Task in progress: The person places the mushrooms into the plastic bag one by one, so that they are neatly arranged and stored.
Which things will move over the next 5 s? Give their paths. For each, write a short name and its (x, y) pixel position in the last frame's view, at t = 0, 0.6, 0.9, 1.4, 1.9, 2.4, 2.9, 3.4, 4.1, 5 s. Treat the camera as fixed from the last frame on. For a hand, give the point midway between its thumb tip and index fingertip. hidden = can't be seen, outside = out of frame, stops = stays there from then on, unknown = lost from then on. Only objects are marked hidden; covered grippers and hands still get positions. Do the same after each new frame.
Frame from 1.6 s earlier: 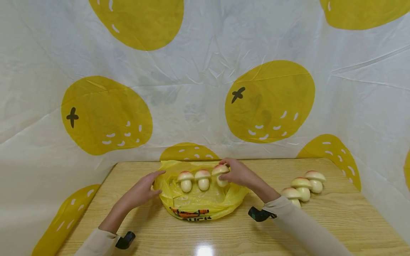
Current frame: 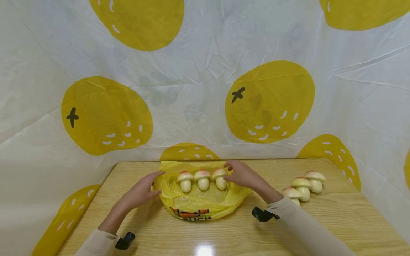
cream mushroom with pink cap: (291, 196) (291, 196) (291, 196) (291, 196) (291, 196) (291, 196) (291, 196) (286, 199) (282, 200) (282, 199)
right hand: (228, 174) (237, 170) (242, 171) (260, 174) (274, 181) (287, 191) (293, 195) (288, 196) (282, 199) (282, 197)

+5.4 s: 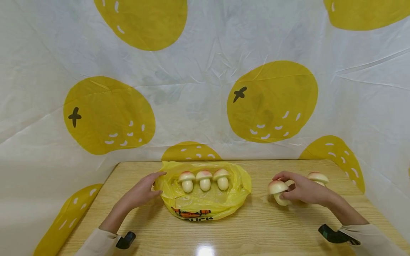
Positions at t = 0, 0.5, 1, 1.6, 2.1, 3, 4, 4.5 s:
cream mushroom with pink cap: (279, 192) (273, 178) (262, 173) (239, 170) (223, 173) (199, 181) (189, 198) (186, 200)
right hand: (281, 189) (276, 176) (266, 172) (242, 170) (226, 170) (201, 180) (191, 198) (192, 199)

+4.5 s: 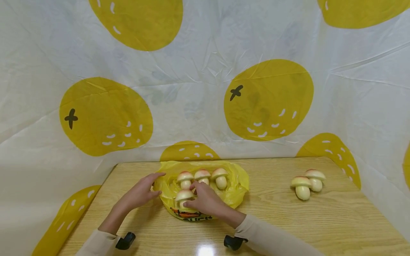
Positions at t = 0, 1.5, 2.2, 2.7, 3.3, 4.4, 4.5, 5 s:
cream mushroom with pink cap: (302, 187) (302, 187) (302, 187) (302, 187) (302, 187) (293, 187) stops
right hand: (190, 199) (241, 185) (280, 178) (300, 177) (309, 183) (296, 185) stops

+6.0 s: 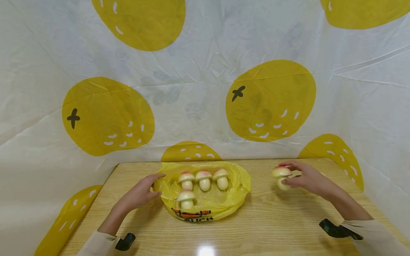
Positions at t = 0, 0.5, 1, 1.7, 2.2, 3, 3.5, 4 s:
cream mushroom with pink cap: (283, 177) (270, 171) (256, 170) (237, 171) (224, 176) (211, 183) (208, 192) (207, 195)
right hand: (285, 173) (274, 170) (259, 168) (239, 170) (228, 173) (214, 182) (210, 191) (210, 197)

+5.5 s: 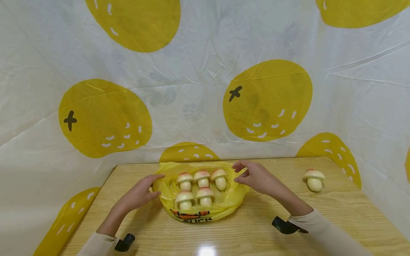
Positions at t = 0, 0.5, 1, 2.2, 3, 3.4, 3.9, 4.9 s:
cream mushroom with pink cap: (314, 180) (314, 180) (314, 180) (314, 180) (314, 180) (314, 180) (311, 179) (300, 171)
right hand: (237, 176) (254, 170) (268, 168) (301, 166) (320, 171) (319, 174) (316, 175) (303, 168)

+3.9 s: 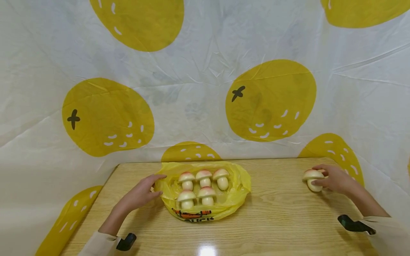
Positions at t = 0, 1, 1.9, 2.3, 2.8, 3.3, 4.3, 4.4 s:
cream mushroom with pink cap: (314, 180) (304, 172) (271, 162) (260, 161) (245, 165) (232, 171) (223, 186) (223, 186)
right hand: (318, 176) (306, 169) (274, 161) (263, 163) (247, 166) (234, 171) (225, 187) (225, 188)

